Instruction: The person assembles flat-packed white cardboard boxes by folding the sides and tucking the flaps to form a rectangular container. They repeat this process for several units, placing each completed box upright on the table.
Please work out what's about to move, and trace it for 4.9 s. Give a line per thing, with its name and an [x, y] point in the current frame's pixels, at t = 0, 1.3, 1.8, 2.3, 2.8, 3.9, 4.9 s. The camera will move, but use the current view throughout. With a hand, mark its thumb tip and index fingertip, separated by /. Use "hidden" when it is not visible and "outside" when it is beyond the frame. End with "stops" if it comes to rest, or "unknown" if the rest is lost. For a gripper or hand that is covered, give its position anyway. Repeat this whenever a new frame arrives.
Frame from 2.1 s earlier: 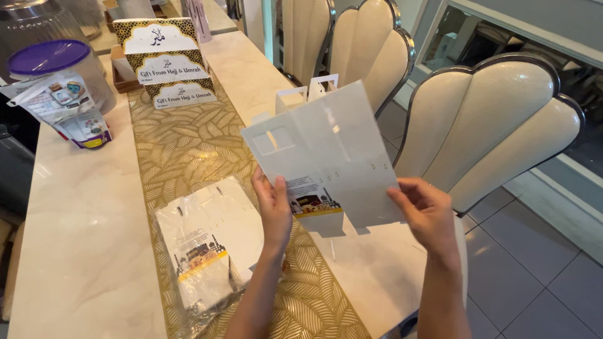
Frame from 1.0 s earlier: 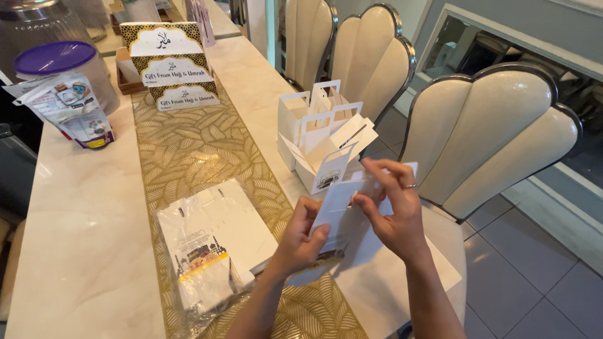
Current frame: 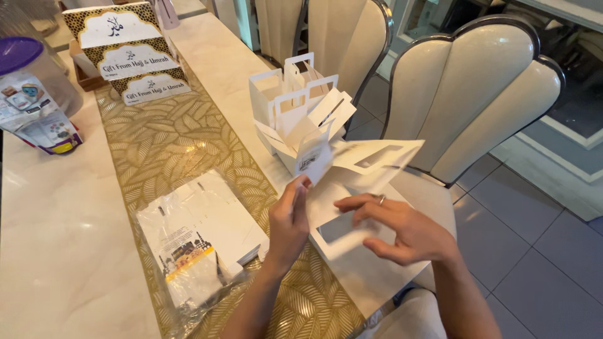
white cardboard gift box with printed panels: [347, 184] [355, 230] [377, 242] [349, 190] [348, 197] [345, 181] [350, 186]
left hand: [304, 189]/[308, 176] [320, 226]/[316, 176] [340, 266]/[355, 220] [306, 182]/[293, 172] [290, 185]/[297, 185] [340, 221]/[278, 156] [341, 220]/[281, 158]
right hand: [369, 241]/[361, 227] [377, 247]/[365, 234] [389, 253]/[376, 242] [403, 247]/[390, 236] [411, 192]/[399, 184] [368, 202]/[401, 177] [383, 207]/[389, 197]

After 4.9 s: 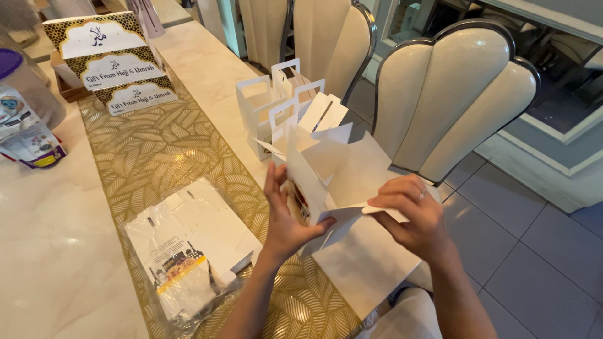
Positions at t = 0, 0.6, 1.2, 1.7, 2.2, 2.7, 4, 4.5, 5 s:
white cardboard gift box with printed panels: [339, 188] [332, 183] [342, 215] [341, 212] [341, 214] [341, 211] [341, 195] [333, 193] [337, 197]
left hand: [332, 223]/[270, 163] [322, 224]/[266, 161] [308, 243]/[297, 166] [310, 246]/[294, 173] [331, 268]/[341, 215] [335, 227]/[324, 177] [353, 236]/[344, 188] [355, 234]/[351, 193] [356, 240]/[358, 199]
right hand: [373, 208]/[377, 198] [412, 204]/[398, 186] [385, 196]/[384, 178] [416, 232]/[394, 161] [393, 196]/[384, 184] [348, 188]/[356, 185] [370, 189]/[361, 186] [371, 195]/[376, 207] [372, 202]/[364, 165]

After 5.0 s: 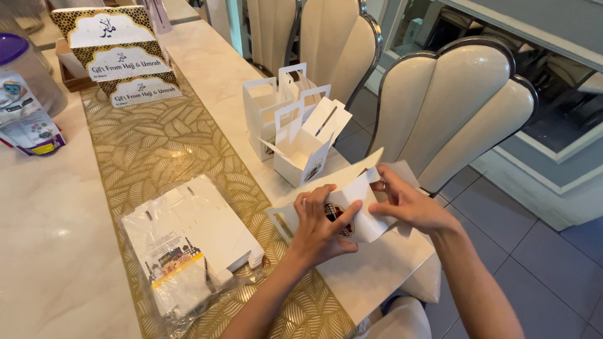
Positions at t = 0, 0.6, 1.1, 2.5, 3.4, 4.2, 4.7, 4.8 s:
left hand: [354, 244]/[359, 204] [351, 240]/[349, 195] [355, 234]/[342, 197] [346, 235]/[329, 190] [348, 234]/[338, 195] [354, 251]/[346, 217] [340, 237]/[340, 200] [347, 243]/[346, 203]
right hand: [373, 207]/[365, 171] [354, 212]/[356, 194] [350, 216]/[351, 200] [347, 231]/[356, 216] [351, 203]/[350, 193] [353, 218]/[342, 195] [397, 228]/[392, 210] [397, 215]/[389, 201]

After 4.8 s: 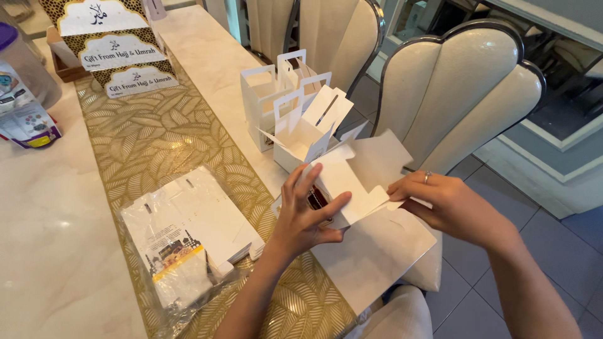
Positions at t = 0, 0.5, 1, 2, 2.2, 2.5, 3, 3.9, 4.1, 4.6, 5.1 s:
white cardboard gift box with printed panels: [344, 184] [345, 185] [341, 193] [352, 194] [350, 196] [350, 194] [344, 196] [360, 219] [364, 231] [361, 275] [355, 288]
left hand: [349, 236]/[348, 197] [338, 241]/[344, 207] [344, 250]/[348, 223] [354, 250]/[341, 219] [353, 245]/[348, 228] [355, 246]/[351, 229] [360, 251]/[355, 232] [328, 265]/[334, 218] [314, 270]/[324, 221] [289, 289]/[320, 240] [283, 297]/[326, 261]
right hand: [400, 209]/[393, 195] [389, 201]/[382, 192] [370, 207]/[359, 191] [362, 234]/[356, 235] [375, 208]/[374, 175] [375, 206]/[385, 194] [362, 205]/[352, 196] [409, 173]/[407, 160] [401, 187]/[378, 163] [436, 266]/[355, 221] [400, 249]/[374, 231]

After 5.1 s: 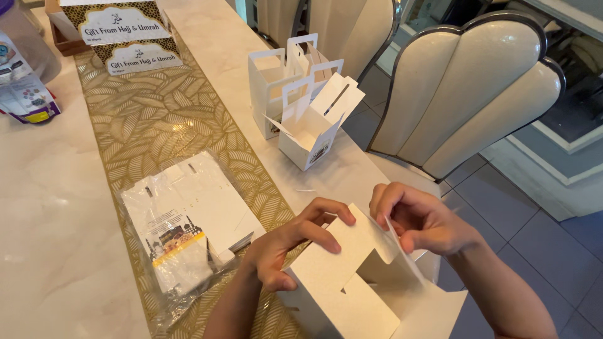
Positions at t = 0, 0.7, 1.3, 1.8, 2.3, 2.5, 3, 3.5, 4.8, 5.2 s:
white cardboard gift box with printed panels: [363, 282] [361, 281] [364, 261] [357, 240] [348, 193] [348, 186] [345, 202] [312, 213] [308, 221] [313, 231]
left hand: [287, 288]/[333, 253] [301, 289]/[338, 251] [302, 287]/[333, 241] [315, 294]/[335, 234] [363, 240]/[357, 213] [376, 234]/[355, 216] [339, 218]/[336, 202] [328, 216]/[331, 201] [331, 225]/[331, 215] [331, 225]/[329, 211]
right hand: [412, 245]/[384, 224] [375, 263]/[373, 258] [402, 229]/[381, 226] [419, 238]/[407, 233] [404, 180]/[406, 149] [398, 174]/[417, 160] [370, 201]/[370, 209] [347, 220]/[345, 212] [346, 227]/[340, 215] [363, 213]/[367, 201]

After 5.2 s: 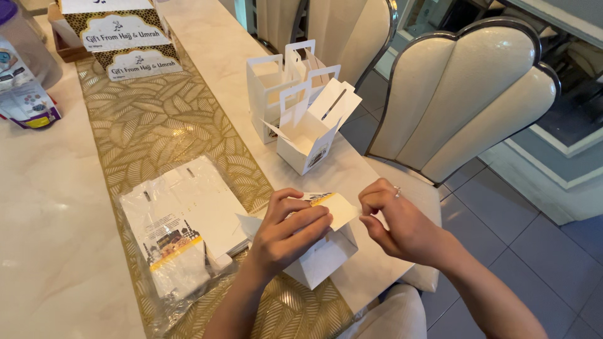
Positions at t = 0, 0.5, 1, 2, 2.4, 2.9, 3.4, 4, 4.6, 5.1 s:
white cardboard gift box with printed panels: [311, 235] [310, 241] [317, 236] [319, 244] [318, 241] [316, 238] [319, 240] [316, 249] stops
left hand: [329, 230]/[327, 216] [327, 234]/[330, 220] [327, 235]/[330, 233] [326, 231]/[326, 219] [328, 229]/[329, 219] [330, 226]/[323, 216] [326, 222]/[325, 213] [324, 225]/[319, 217] [321, 221]/[321, 215] [313, 206]/[311, 200]
right hand: [360, 218]/[364, 206] [354, 238]/[352, 225] [355, 251]/[350, 238] [344, 233]/[343, 221] [346, 234]/[344, 227] [343, 226]/[344, 218] [349, 221]/[349, 213] [338, 234]/[337, 225] [337, 226]/[339, 218] [371, 201]/[374, 200]

